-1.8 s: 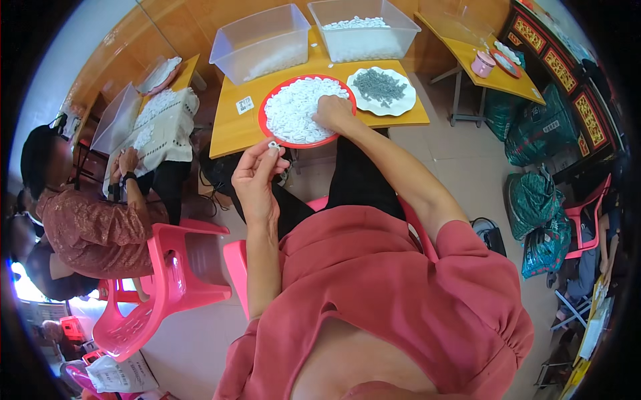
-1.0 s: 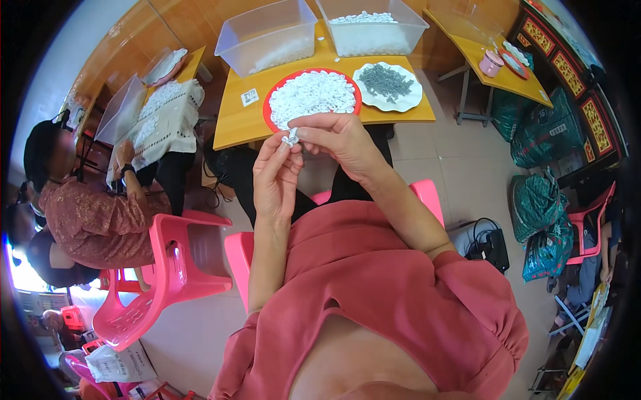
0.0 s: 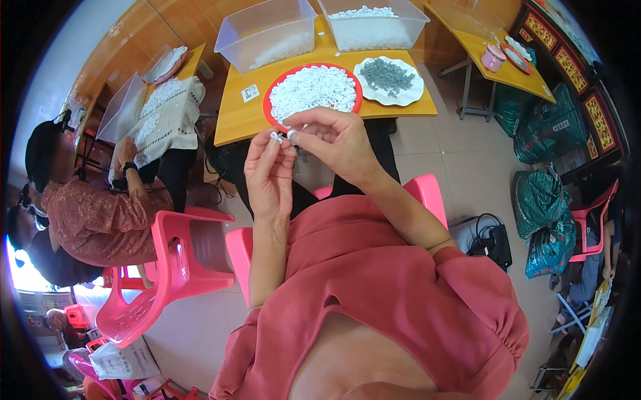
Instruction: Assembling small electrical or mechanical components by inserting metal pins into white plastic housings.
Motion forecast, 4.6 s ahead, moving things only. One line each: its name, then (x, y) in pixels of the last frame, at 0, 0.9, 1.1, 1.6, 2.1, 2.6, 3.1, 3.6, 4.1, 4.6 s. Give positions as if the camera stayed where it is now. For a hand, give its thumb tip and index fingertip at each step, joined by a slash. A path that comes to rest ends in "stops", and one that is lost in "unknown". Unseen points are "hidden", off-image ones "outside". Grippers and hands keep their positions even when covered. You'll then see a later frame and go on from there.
white plastic clip half: (275, 137) (275, 138) (277, 139) (283, 138) (290, 141) (290, 139) (298, 131) (307, 123) (317, 114) (302, 126)
left hand: (270, 144)/(272, 130) (276, 143)/(271, 132) (278, 143)/(273, 132) (285, 143)/(278, 133) (288, 144)/(280, 126) (297, 141)/(297, 123) (320, 140)/(316, 127) (313, 127)/(312, 116) (301, 137)/(304, 121) (312, 150)/(315, 134)
right hand: (297, 135)/(289, 127) (302, 128)/(295, 116) (302, 128)/(296, 116) (302, 133)/(293, 124) (305, 132)/(297, 116) (302, 131)/(307, 116) (331, 116)/(318, 120) (322, 106)/(311, 115) (331, 110)/(319, 95) (329, 138)/(320, 118)

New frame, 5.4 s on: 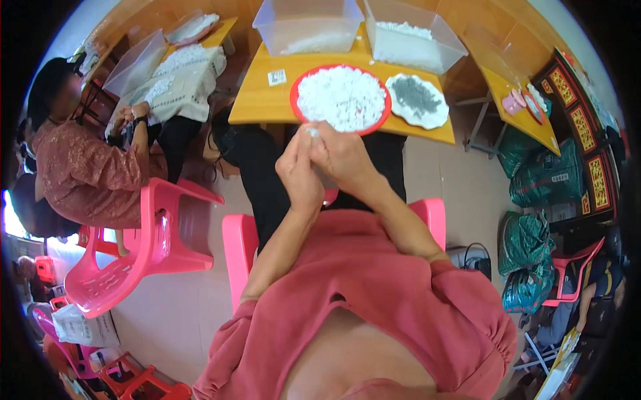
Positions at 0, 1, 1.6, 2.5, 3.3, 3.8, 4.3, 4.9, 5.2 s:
white plastic clip half: (312, 133) (305, 128) (577, 80) hidden hidden hidden hidden hidden hidden
white plastic clip half: (316, 132) (312, 131) (582, 85) hidden hidden hidden hidden hidden hidden
left hand: (303, 133)/(313, 125) (305, 134)/(314, 120) (296, 124)/(313, 120) (305, 128)/(319, 127) (328, 131)/(344, 132) (332, 127)/(349, 129) (334, 126)/(350, 129) stops
right hand: (313, 144)/(319, 134) (332, 131)/(330, 160) (568, 83)/(557, 61) (428, 113)/(428, 113) (420, 108)/(424, 108) (420, 105)/(426, 106) (425, 105)/(428, 106) (431, 101)/(431, 96) (434, 93)/(433, 85)

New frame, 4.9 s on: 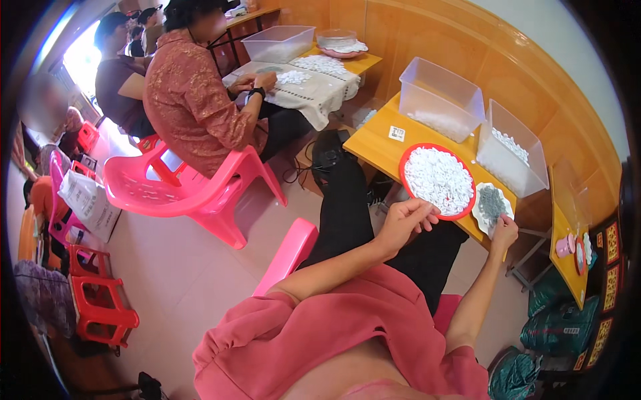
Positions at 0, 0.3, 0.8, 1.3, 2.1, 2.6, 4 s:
small metal spring pin: hidden hidden hidden (428, 198) (500, 186) (515, 185) (516, 188)
left hand: (427, 205)/(437, 213) (430, 207)/(439, 213) (428, 205)/(435, 197) (421, 205)/(425, 198) (411, 181)/(416, 179) (448, 200)/(449, 197) (441, 188)/(440, 186)
right hand: (501, 219)/(504, 215) (508, 213)/(510, 206) (443, 199)/(447, 179) (431, 206)/(432, 185) (504, 188)/(494, 188) (519, 192)/(509, 191) (519, 193)/(509, 195)

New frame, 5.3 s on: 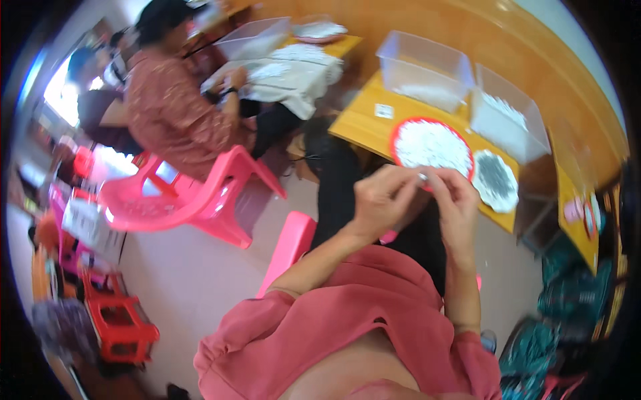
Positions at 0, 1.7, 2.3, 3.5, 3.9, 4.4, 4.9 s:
white plastic clip half: (422, 177) (408, 175) stops
right hand: (434, 177)/(427, 172) (422, 179)/(414, 177) stops

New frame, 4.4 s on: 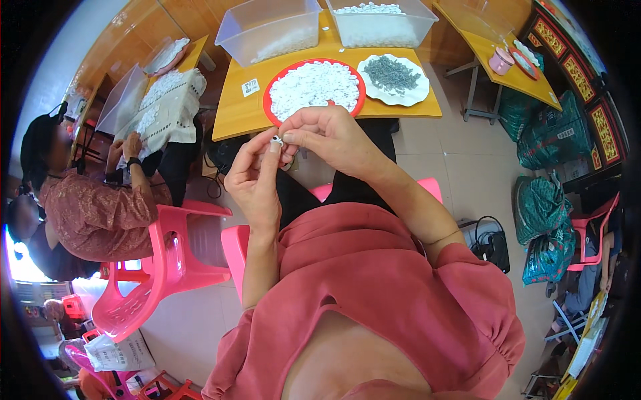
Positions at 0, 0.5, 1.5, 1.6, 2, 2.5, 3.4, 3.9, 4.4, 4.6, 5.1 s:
white plastic clip half: (276, 141) (276, 142) (281, 140) (281, 140) (276, 142) (276, 144) (269, 137) (268, 137) (269, 139) (257, 140) (262, 138)
left hand: (275, 145)/(272, 130) (274, 146)/(270, 130) (280, 146)/(279, 131) (280, 146)/(277, 131) (277, 148)/(273, 136) (277, 149)/(273, 137) (267, 143)/(264, 129) (266, 142)/(264, 130) (261, 145)/(263, 131) (251, 148)/(251, 134) (258, 144)/(253, 132)
right hand: (291, 135)/(283, 137) (290, 136)/(282, 140) (291, 138)/(286, 140) (292, 137)/(287, 139) (292, 140)/(291, 140) (288, 144)/(285, 145) (329, 99)/(332, 96) (327, 93)/(328, 93) (278, 130)/(269, 125) (277, 133)/(271, 129) (287, 122)/(283, 112)

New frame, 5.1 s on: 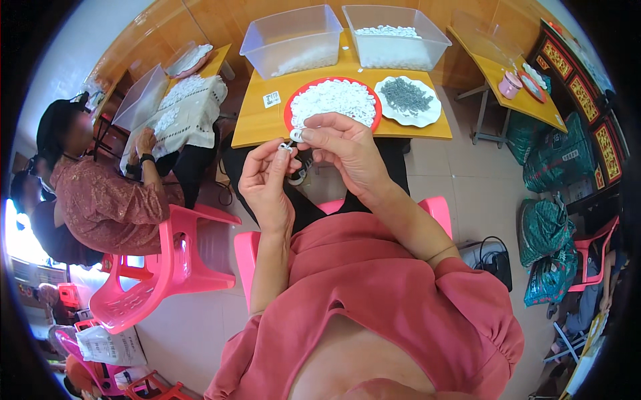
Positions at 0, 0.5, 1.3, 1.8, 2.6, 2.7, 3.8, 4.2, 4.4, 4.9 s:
white plastic clip half: (285, 147) (287, 149) (285, 151) (287, 156) (288, 154) (290, 155) (282, 158) (288, 160) (289, 159) (284, 151)
white plastic clip half: (296, 134) (293, 138) (292, 139) (291, 148) (292, 149) (291, 149) (289, 157) (294, 161) (294, 158) (290, 152)
left hand: (282, 153)/(277, 141) (287, 155)/(274, 141) (287, 156)/(275, 144) (290, 161)/(279, 140) (295, 157)/(288, 137) (296, 158)/(289, 137) (269, 162)/(281, 145) (275, 162)/(295, 145) (278, 160)/(295, 143) (272, 155)/(285, 139)
right hand: (311, 134)/(307, 125) (308, 136)/(304, 129) (305, 139)/(303, 129) (307, 147)/(307, 138) (304, 144)/(297, 152) (303, 146)/(296, 154) (290, 171)/(297, 155) (293, 170)/(300, 155) (293, 169)/(302, 156) (292, 163)/(296, 151)

